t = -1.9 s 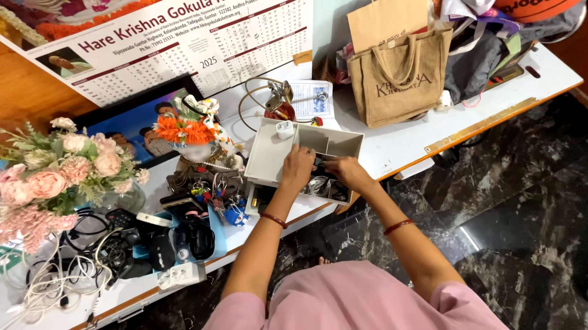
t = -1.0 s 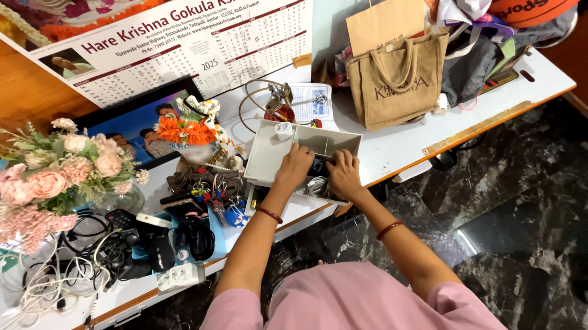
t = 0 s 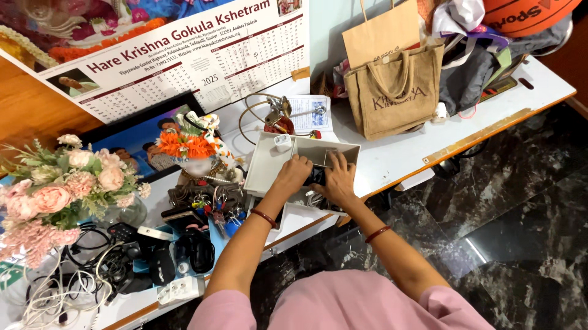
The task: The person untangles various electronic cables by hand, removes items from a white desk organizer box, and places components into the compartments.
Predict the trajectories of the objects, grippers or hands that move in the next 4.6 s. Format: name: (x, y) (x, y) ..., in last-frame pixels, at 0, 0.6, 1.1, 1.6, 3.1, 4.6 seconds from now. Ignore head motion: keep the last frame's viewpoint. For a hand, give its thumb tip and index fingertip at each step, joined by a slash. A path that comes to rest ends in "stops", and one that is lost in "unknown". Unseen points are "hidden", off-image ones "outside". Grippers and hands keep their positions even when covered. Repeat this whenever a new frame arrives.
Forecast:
right hand: (313, 188)/(327, 171) (315, 186)/(329, 176) (314, 189)/(320, 168) (315, 187)/(319, 163) (325, 165)/(322, 161) (332, 172)/(320, 166)

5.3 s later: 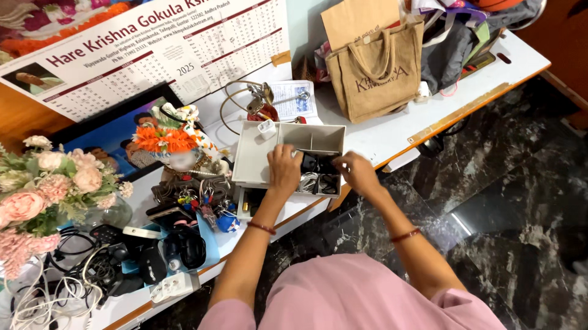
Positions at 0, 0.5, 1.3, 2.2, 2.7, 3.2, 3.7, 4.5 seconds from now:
black charger with cord: (317, 164) (306, 161) stops
left hand: (298, 160)/(301, 155) (312, 192)/(310, 187) (314, 197)/(312, 193) (307, 197)/(302, 188) (307, 198)/(302, 191) (307, 195)/(302, 187) (303, 197)/(297, 189) (310, 190)/(307, 182)
right hand: (338, 167)/(335, 163) (320, 187)/(327, 180) (340, 177)/(337, 173) (337, 192)/(340, 173) (327, 181)/(339, 163) (331, 184)/(339, 166) (337, 185)/(340, 163) (335, 174)/(335, 169)

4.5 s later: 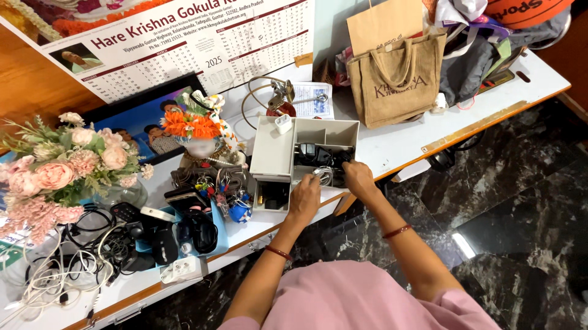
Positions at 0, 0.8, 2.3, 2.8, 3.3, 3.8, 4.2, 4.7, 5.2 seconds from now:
left hand: (321, 187)/(319, 179) (337, 186)/(337, 169) (337, 191)/(337, 186) (341, 187)/(333, 181) (338, 185)/(336, 182) (337, 184)/(336, 180) (330, 181)/(331, 178) (310, 200)/(312, 199) (287, 220)/(286, 219)
right hand: (346, 174)/(346, 170) (347, 167)/(346, 163) (339, 168)/(338, 165) (340, 168)/(340, 163) (342, 167)/(348, 162) (342, 170)/(348, 166) (353, 168)/(354, 165) (344, 192)/(345, 182) (345, 177)/(343, 175)

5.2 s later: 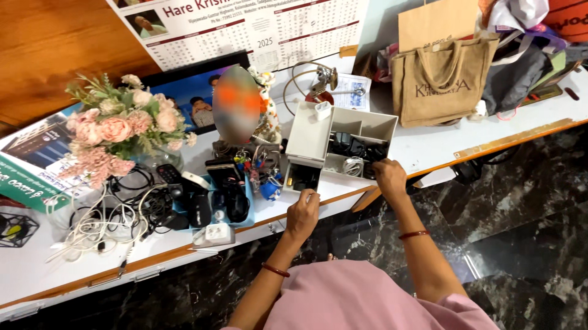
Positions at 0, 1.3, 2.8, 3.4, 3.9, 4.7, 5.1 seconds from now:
thick black HDMI cable: (131, 183) (131, 183) (152, 197) (46, 197) (11, 192) (73, 221) (82, 207)
tangled white cable: (103, 225) (103, 225) (111, 226) (124, 219) (124, 211) (56, 222) (86, 225)
left hand: (318, 198)/(317, 198) (160, 261)/(154, 257) (89, 248)/(68, 231) (85, 229)/(72, 219) (82, 238)/(76, 219) outside (35, 201)/(35, 192)
right hand: (376, 168)/(373, 166) (180, 247)/(171, 241) (120, 172)/(116, 163) (10, 184)/(7, 178) outside (33, 208)/(52, 212) (46, 202)/(70, 212)

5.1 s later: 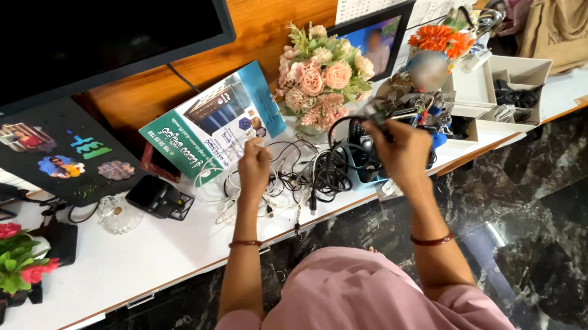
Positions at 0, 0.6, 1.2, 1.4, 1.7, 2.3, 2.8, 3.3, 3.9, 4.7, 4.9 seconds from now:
thick black HDMI cable: (354, 142) (488, 128) outside outside outside outside outside (570, 169) outside outside outside
tangled white cable: (253, 188) (263, 169) stops
left hand: (265, 150)/(261, 142) (371, 152)/(376, 139) (500, 119)/(496, 133) (543, 114)/(551, 124) outside outside outside (567, 89)/(566, 107) (565, 154)/(553, 160) (559, 133)/(576, 141) (579, 122)/outside
right hand: (368, 126)/(382, 137) (548, 130)/(518, 142) outside outside outside outside outside (555, 230)/(546, 235) outside outside/(583, 180) (544, 203)/(530, 211)

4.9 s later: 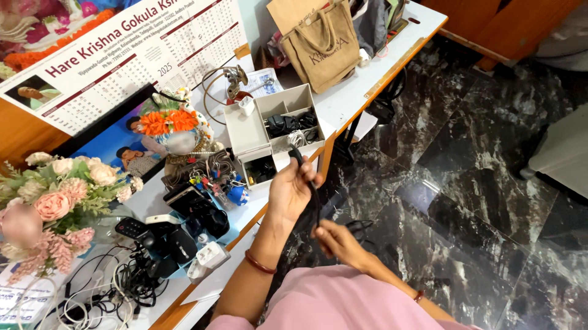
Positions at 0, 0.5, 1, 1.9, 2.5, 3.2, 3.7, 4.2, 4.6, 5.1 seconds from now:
thick black HDMI cable: (314, 194) (341, 180) (328, 192) (301, 175) (281, 166) (279, 171) (297, 177) (424, 188) (418, 192) (325, 194)
left hand: (293, 156)/(309, 159) (314, 184)/(327, 203) (302, 176)/(324, 200) (264, 153)/(284, 176) (230, 144)/(259, 157) (273, 169)/(284, 151) (222, 148)/(265, 143) (343, 230)/(313, 238) (303, 158)/(308, 168) (283, 127)/(309, 123)
right hand: (320, 229)/(317, 238) (354, 170)/(354, 176) (326, 187)/(326, 181) (338, 220)/(338, 204) (337, 207)/(328, 211) (358, 231)/(353, 238) (347, 200)/(342, 203) (494, 135)/(483, 126) (517, 202)/(508, 180) (355, 238)/(354, 229)

